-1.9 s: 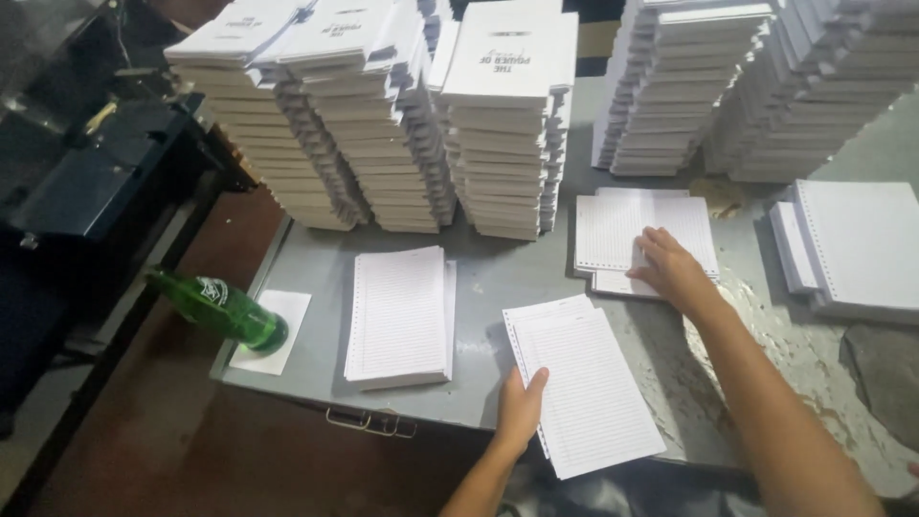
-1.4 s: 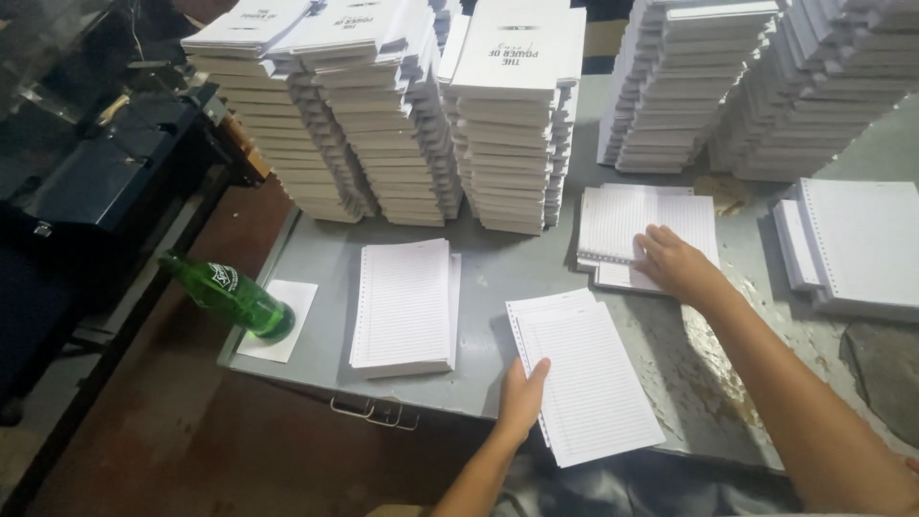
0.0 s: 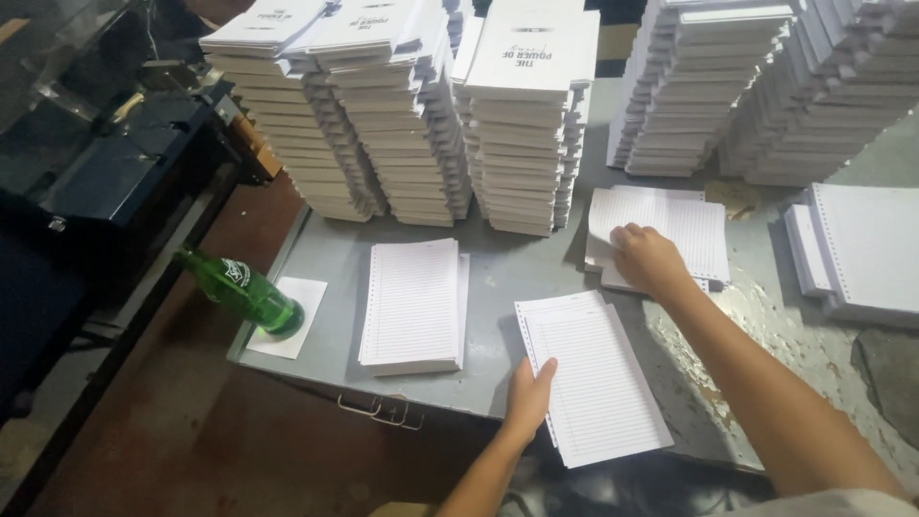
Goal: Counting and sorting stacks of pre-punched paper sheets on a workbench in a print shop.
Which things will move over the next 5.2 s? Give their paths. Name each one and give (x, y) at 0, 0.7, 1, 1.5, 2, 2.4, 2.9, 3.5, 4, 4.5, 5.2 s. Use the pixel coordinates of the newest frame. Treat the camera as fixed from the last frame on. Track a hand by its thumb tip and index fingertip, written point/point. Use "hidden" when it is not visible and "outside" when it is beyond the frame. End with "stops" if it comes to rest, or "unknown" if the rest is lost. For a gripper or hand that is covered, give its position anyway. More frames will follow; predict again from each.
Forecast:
bundle of punched lined sheets: (595, 378) (572, 329) (592, 387) (593, 390) (572, 380) (591, 401) (639, 427) (640, 388) (674, 375) (680, 391) (697, 385)
thin packet of punched sheets: (658, 236) (600, 401) hidden hidden hidden hidden hidden hidden hidden hidden hidden
thin packet of punched sheets: hidden (658, 242) (658, 242) (659, 243) (666, 413) (602, 407) hidden hidden hidden hidden hidden
left hand: (550, 362)/(553, 353) (522, 355)/(546, 355) (545, 362)/(550, 359) (546, 363)/(552, 360) (516, 349)/(547, 346) (555, 366)/(550, 356) (619, 481)/(598, 437) (571, 399)/(561, 383) (614, 372)/(609, 353) (623, 376)/(628, 373) (637, 375)/(631, 376)
right hand: (627, 248)/(620, 250) (553, 391)/(548, 362) (667, 279)/(693, 269) (683, 280)/(706, 284) (661, 317)/(645, 323) (576, 344)/(571, 319) (689, 474)/(678, 473) (720, 422)/(718, 408) (713, 393)/(732, 364) (714, 397)/(725, 392) (787, 428)/(754, 361)

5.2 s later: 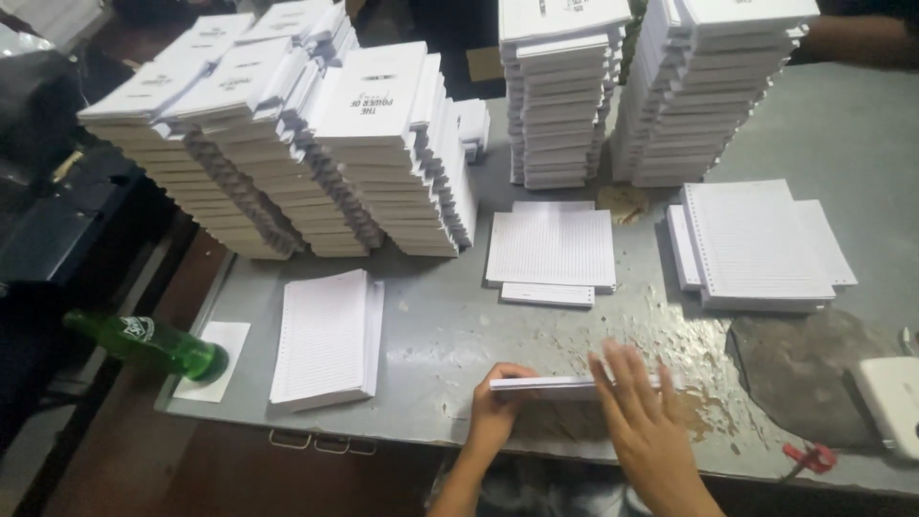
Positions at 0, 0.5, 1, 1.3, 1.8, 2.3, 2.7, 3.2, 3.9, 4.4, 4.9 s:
bundle of punched lined sheets: (574, 385) (578, 380) (580, 394) (585, 403) (580, 393) (579, 384) (561, 386) (557, 382) (594, 360) (728, 229) (735, 236)
left hand: (533, 380)/(531, 381) (527, 389)/(520, 377) (516, 390)/(525, 385) (494, 407)/(502, 350) (505, 365)/(512, 357) (527, 385)/(512, 373) (503, 404)/(502, 386) (502, 397)/(492, 380) (530, 387)/(535, 364) (661, 248)/(660, 239) (679, 247)/(676, 246)
right hand: (648, 418)/(593, 361) (624, 388)/(734, 326) (619, 401)/(618, 394) (629, 409)/(618, 397) (616, 399)/(614, 389) (615, 397)/(614, 382) (605, 410)/(610, 392) (622, 413)/(617, 388) (696, 377)/(664, 374) (674, 402)/(658, 424) (678, 392)/(665, 415)

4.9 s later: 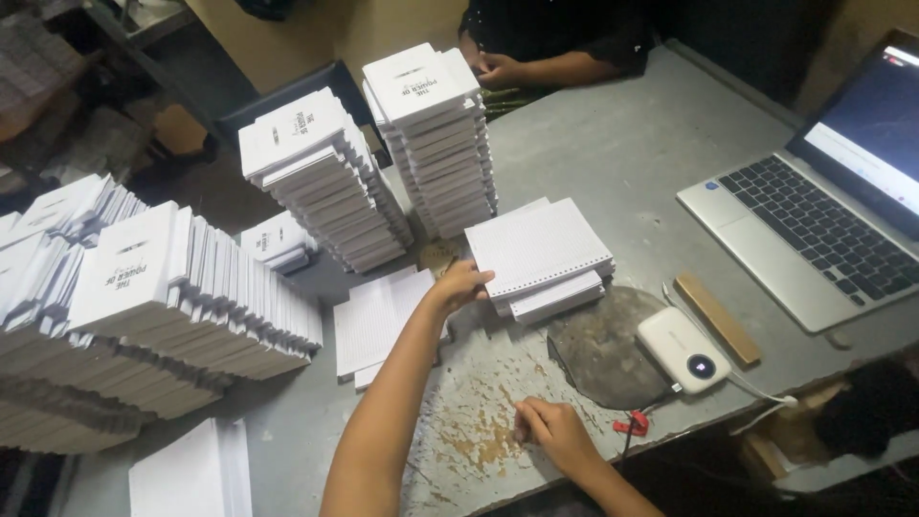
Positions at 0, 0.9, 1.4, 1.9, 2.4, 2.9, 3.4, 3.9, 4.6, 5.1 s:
bundle of punched lined sheets: (378, 319) (378, 319) (378, 319) (378, 319) (372, 327) (367, 328) (376, 325) (342, 482) (350, 489) (354, 492)
thin packet of punched sheets: hidden hidden hidden hidden hidden hidden hidden (367, 336) (393, 322) (350, 393)
left hand: (495, 275)/(496, 274) (471, 264)/(466, 267) outside/(300, 513) (292, 503)/(311, 496) (293, 499)/(307, 489) (306, 491)/(322, 480) (305, 492)/(323, 478) (309, 487)/(329, 469) (314, 485)/(323, 462) (315, 483)/(331, 459)
right hand: (518, 407)/(516, 432) (518, 403)/(515, 420) (464, 388)/(461, 369) (402, 353)/(396, 335) (422, 344)/(365, 338) (398, 360)/(364, 333) (426, 341)/(375, 325) outside/(326, 496) (418, 349)/(449, 340) (378, 351)/(367, 339)

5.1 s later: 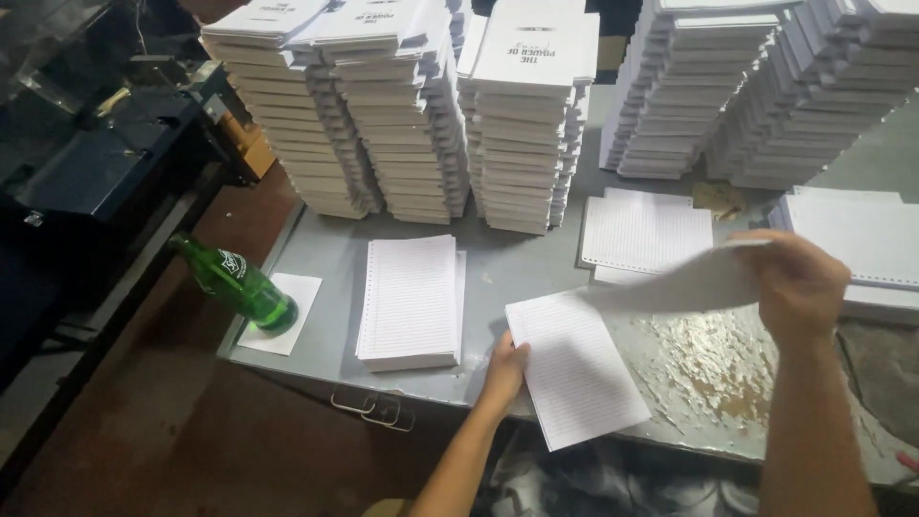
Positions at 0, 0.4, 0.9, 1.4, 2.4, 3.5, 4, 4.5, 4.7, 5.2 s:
bundle of punched lined sheets: (577, 371) (585, 382) (584, 376) (582, 374) (581, 376) (586, 376) (580, 374) (598, 391) (637, 415) (642, 428)
thin packet of punched sheets: (682, 280) (585, 382) hidden hidden hidden hidden hidden hidden hidden hidden
thin packet of punched sheets: (646, 234) (646, 234) (655, 236) (624, 255) hidden hidden hidden hidden hidden hidden
thin packet of punched sheets: hidden hidden hidden hidden (599, 235) (648, 238) (627, 247) hidden hidden hidden
left hand: (530, 343)/(533, 331) (542, 327)/(523, 328) (537, 344)/(530, 334) (530, 345)/(529, 327) (540, 337)/(530, 331) (549, 345)/(536, 334) (523, 332)/(525, 328) (555, 364)/(543, 342) (608, 410)/(594, 368) (629, 450)/(619, 398)
right hand: (756, 253)/(750, 236) (532, 328)/(518, 329) (640, 274)/(633, 248) (636, 276)/(635, 242) (690, 262)/(706, 247) (638, 278)/(629, 260) (648, 307)/(640, 258) (636, 482)/(613, 442) (643, 464)/(618, 443) (634, 469)/(613, 446)

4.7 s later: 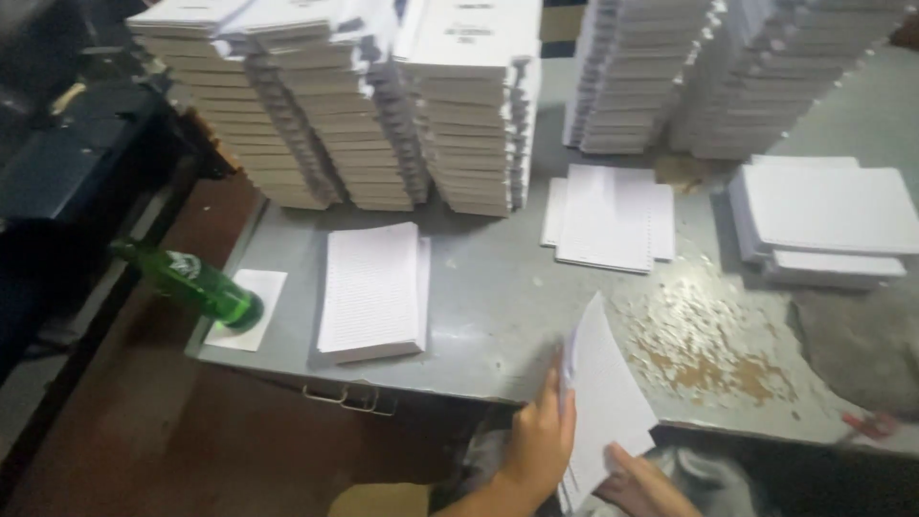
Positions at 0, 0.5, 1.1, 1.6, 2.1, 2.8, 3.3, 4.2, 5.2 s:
bundle of punched lined sheets: (603, 402) (608, 417) (613, 419) (614, 422) (610, 421) (644, 373) (619, 360) (633, 373) (630, 362)
left hand: (570, 400)/(556, 358) (587, 439)/(573, 390) (592, 439)/(583, 389) (597, 435)/(588, 383) (596, 430)/(585, 378) (558, 379)/(547, 369) (557, 348)/(542, 320) (589, 367)/(552, 323) (576, 364)/(562, 349)
right hand: (612, 449)/(589, 428) (600, 454)/(583, 432) (603, 455)/(584, 435) (603, 459)/(583, 436) (599, 460)/(579, 438) (696, 400)/(701, 380) (672, 374)/(679, 335) (669, 384)/(666, 372) (670, 377)/(678, 349)

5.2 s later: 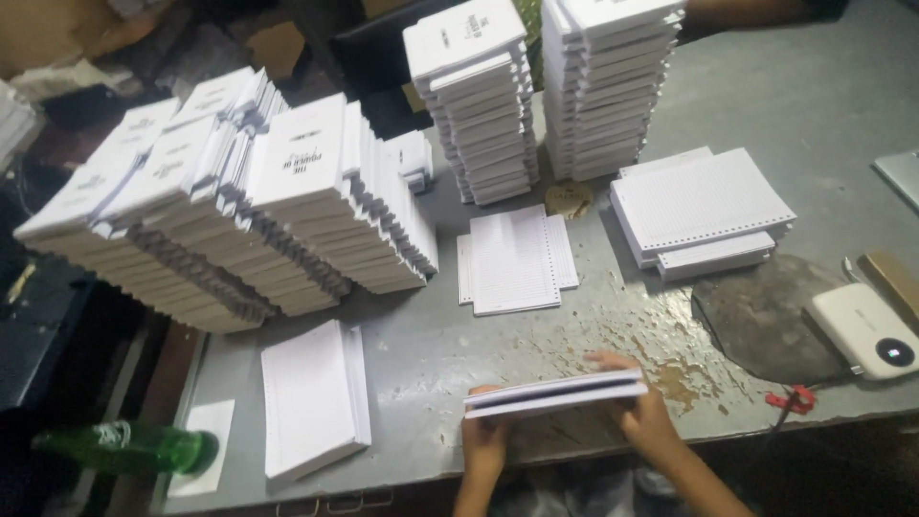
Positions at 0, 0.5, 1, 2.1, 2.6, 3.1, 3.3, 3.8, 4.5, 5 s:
bundle of punched lined sheets: (554, 395) (550, 400) (552, 398) (712, 225) (679, 203) (676, 205) (681, 205) (663, 220) stops
left hand: (516, 407)/(502, 395) (501, 409)/(494, 403) (509, 413)/(502, 403) (491, 397)/(503, 396) (490, 394)/(502, 393) (492, 393)/(504, 390) (493, 393)/(506, 390) (496, 393)/(506, 391) (312, 426)/(266, 440) (302, 431)/(280, 434)
right hand: (594, 398)/(593, 369) (607, 407)/(600, 393) (607, 409)/(601, 386) (721, 282)/(734, 266) (705, 239)/(711, 242) (703, 237)/(709, 243) (705, 237)/(724, 244) (709, 257)/(707, 264) (592, 384)/(583, 380) (591, 386)/(579, 380)

